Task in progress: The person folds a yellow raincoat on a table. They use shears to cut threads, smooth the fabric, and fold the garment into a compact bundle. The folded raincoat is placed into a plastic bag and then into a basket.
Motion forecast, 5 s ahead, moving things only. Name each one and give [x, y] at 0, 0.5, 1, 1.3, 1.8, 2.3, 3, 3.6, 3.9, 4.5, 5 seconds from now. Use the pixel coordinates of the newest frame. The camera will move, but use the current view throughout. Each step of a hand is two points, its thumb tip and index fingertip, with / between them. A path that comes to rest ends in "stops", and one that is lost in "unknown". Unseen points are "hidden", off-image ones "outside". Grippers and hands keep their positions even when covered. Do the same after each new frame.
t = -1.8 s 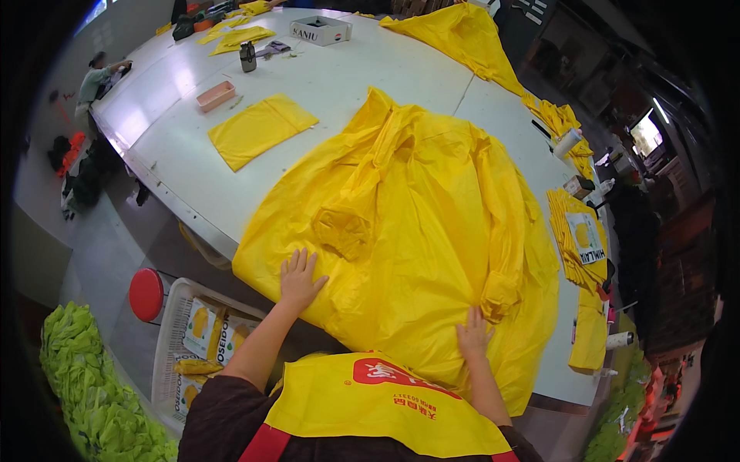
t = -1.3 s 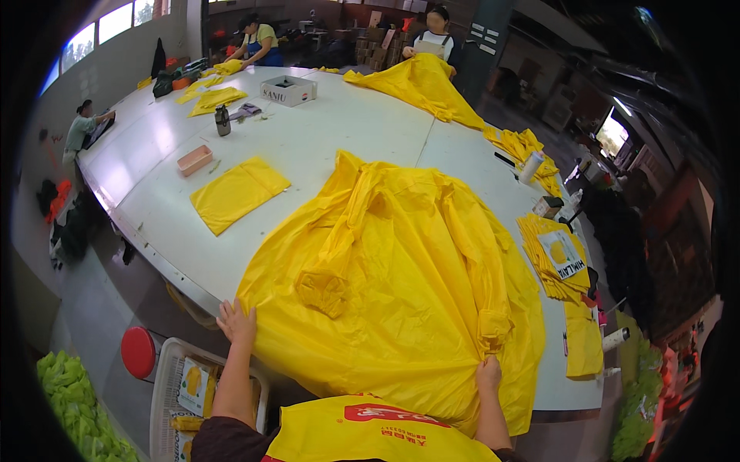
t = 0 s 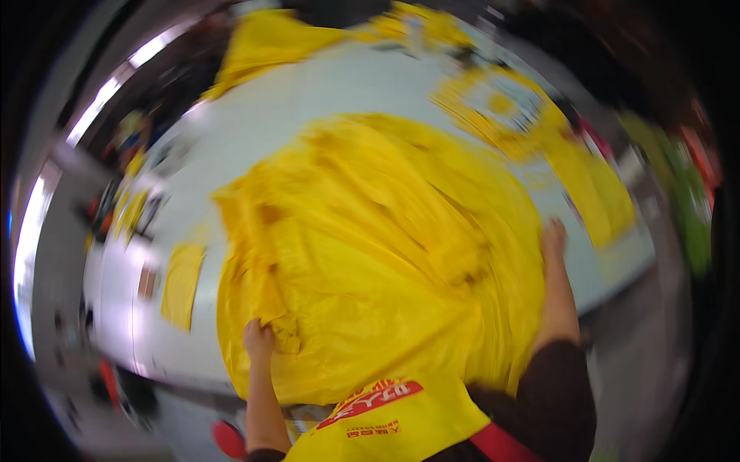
yellow raincoat: [376, 254] [384, 261] [338, 282] [320, 297] [308, 308] [312, 314] [311, 308] [306, 294] [300, 296] [310, 285] [310, 280]
pink-handled thread snips: [571, 206] [572, 208] [461, 224] [287, 303] [278, 349] [282, 337] [283, 360] [303, 325] [308, 332] hidden hidden
left hand: [265, 327]/[261, 320] [261, 329]/[261, 337] [260, 305]/[277, 289] [247, 330]/[267, 319] [283, 354]/[286, 341] [294, 370]/[303, 357] [278, 353]/[274, 342] [283, 359]/[252, 337] [281, 357]/[256, 342] [306, 345]/[299, 344] [225, 263]/[223, 261]
right hand: [547, 227]/[550, 218] [575, 215]/[577, 209] [455, 225]/[452, 224] [296, 312]/[290, 302] [289, 362]/[282, 333] [295, 341]/[292, 338] [297, 371]/[295, 355] [305, 331]/[311, 324] [310, 338]/[309, 326] [359, 307]/[351, 300] [351, 168]/[349, 168]

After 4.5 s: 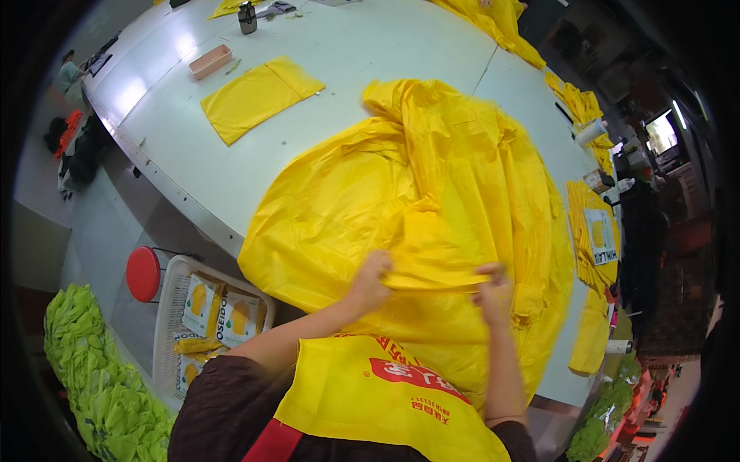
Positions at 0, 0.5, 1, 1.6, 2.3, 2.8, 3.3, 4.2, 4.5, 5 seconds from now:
yellow raincoat: [416, 219] [421, 215] [412, 196] [398, 188] [401, 193] [398, 190] [391, 184] [388, 192] [390, 194] [398, 177]
pink-handled thread snips: hidden hidden [446, 160] [409, 153] [427, 147] [428, 148] [431, 167] [428, 151] [420, 166] [408, 191]
left hand: [399, 274]/[393, 269] [348, 125]/[342, 120] [357, 102]/[354, 99] [329, 136]/[331, 124] [395, 165]/[396, 158] [395, 152]/[392, 150] [386, 138]/[386, 142] [201, 145]/[206, 136] [464, 203]/[486, 214] [408, 165]/[413, 146]
right hand: [478, 281]/[478, 272] [552, 192]/[548, 189] [445, 163]/[449, 159] [405, 152]/[413, 153] [411, 150]/[416, 155] [412, 150]/[416, 154] [435, 154]/[422, 164] [410, 154]/[411, 154] [404, 161]/[406, 151] [407, 184]/[403, 178]

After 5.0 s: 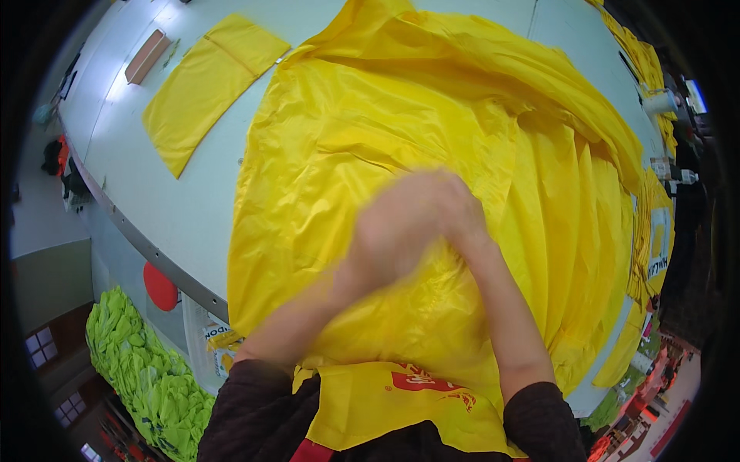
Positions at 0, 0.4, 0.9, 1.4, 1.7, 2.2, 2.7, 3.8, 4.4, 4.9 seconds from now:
yellow raincoat: [428, 167] [479, 226] [495, 276] [543, 360] [544, 374] [523, 353] [527, 366] [520, 386] [526, 408] [523, 406]
pink-handled thread snips: [441, 211] [425, 242] [583, 362] [577, 371] [582, 380] [557, 380] [532, 375] [532, 413] [537, 435] [549, 439]
left hand: [441, 226]/[453, 191] [403, 166]/[391, 121] [448, 329]/[457, 310] [562, 384]/[573, 364] [543, 388]/[550, 376] [479, 349]/[478, 339] [498, 403]/[510, 386] [511, 408]/[506, 412] [524, 425]/[515, 426] [514, 426]/[515, 421]
right hand: [441, 200]/[435, 191] [436, 252]/[433, 246] [578, 355]/[583, 350] [574, 373]/[577, 366] [562, 386]/[570, 369] [543, 390]/[536, 386] [518, 384]/[512, 379] [528, 408]/[538, 410] [524, 427]/[537, 427] [530, 444]/[531, 435]

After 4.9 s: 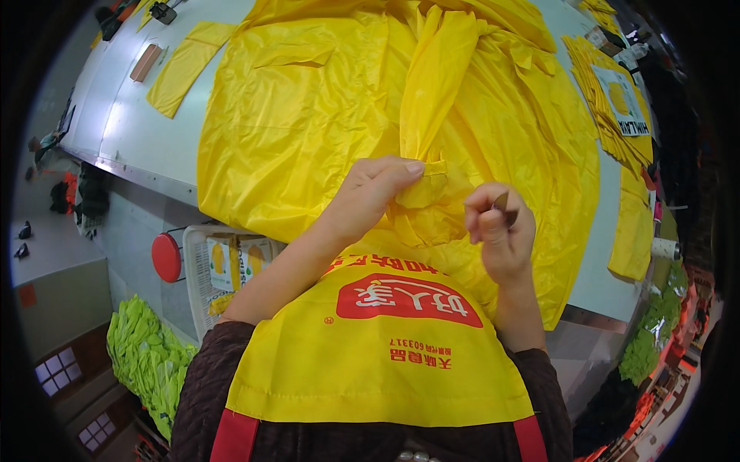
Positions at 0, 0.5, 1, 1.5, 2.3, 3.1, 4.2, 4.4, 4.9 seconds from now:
yellow raincoat: [399, 127] [398, 128] [400, 130] [398, 134] [404, 133] [462, 128] [431, 117] [427, 119] [413, 121]
pink-handled thread snips: [504, 209] [471, 191] [458, 188] [462, 192] [456, 165] [441, 179] hidden hidden hidden
left hand: [413, 168]/[428, 181] [412, 166]/[428, 183] [414, 170]/[431, 185] [419, 174]/[434, 191] [397, 132]/[425, 143] [370, 151]/[365, 134] [421, 161]/[419, 125] [476, 212]/[492, 198] [483, 192]/[478, 187]
right hand: [471, 214]/[469, 207] [467, 203]/[474, 179] [460, 201]/[469, 182] [465, 205]/[475, 184] [442, 177]/[444, 162] [406, 182]/[412, 180] [589, 247]/[587, 248] [576, 243]/[578, 243] [560, 245]/[563, 253]

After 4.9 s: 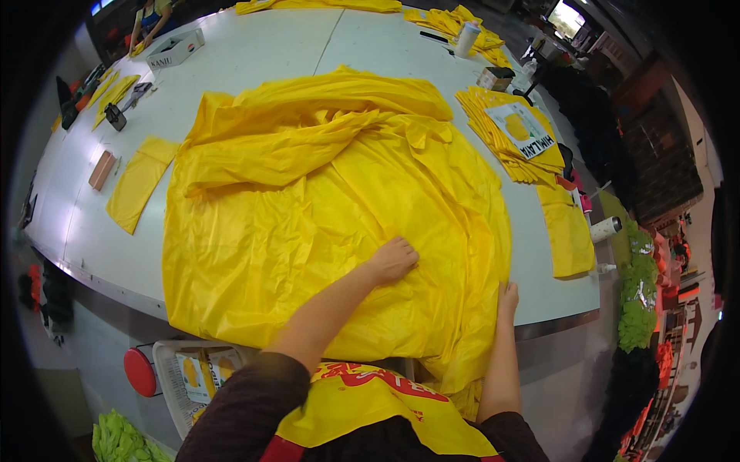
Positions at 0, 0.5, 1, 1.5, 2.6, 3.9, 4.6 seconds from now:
yellow raincoat: [341, 219] [286, 240] [295, 227] [323, 205] [307, 197] [301, 203] [305, 205]
pink-handled thread snips: hidden hidden [461, 235] [446, 207] [389, 148] [385, 141] [397, 193]
left hand: [413, 263]/[409, 261] [218, 295]/[213, 298] [333, 177]/[338, 152] [214, 117]/[215, 118] [317, 196]/[309, 171] [309, 190]/[305, 190] [312, 195]/[306, 183]
right hand: [500, 282]/[506, 287] [449, 379]/[458, 383] [452, 236]/[458, 240] [436, 218]/[443, 220] [398, 164]/[396, 157] [386, 160]/[390, 166] [395, 208]/[392, 204]

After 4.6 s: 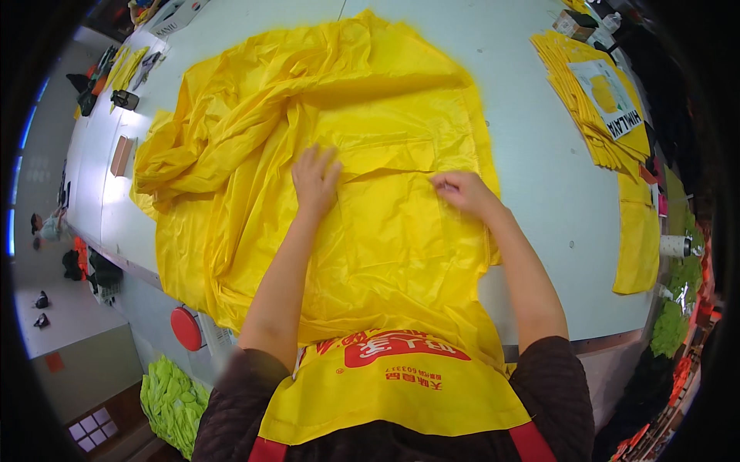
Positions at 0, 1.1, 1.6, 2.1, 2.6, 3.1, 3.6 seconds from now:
yellow raincoat: [330, 185] [355, 218] [365, 236] [358, 240] [358, 250] [342, 243] [266, 230]
pink-handled thread snips: [445, 185] [576, 229] stops
left hand: [339, 170]/[332, 153] [469, 275]/[466, 260] [472, 285]/[477, 275] [462, 295]/[471, 280] [470, 303]/[474, 293] [459, 308]/[457, 287] [305, 408]/[302, 403]
right hand: [445, 187]/[442, 180] [456, 312]/[455, 302] [479, 281]/[486, 265] [496, 278]/[501, 273] [483, 291]/[490, 286] [505, 260]/[507, 261] [419, 166]/[445, 137]

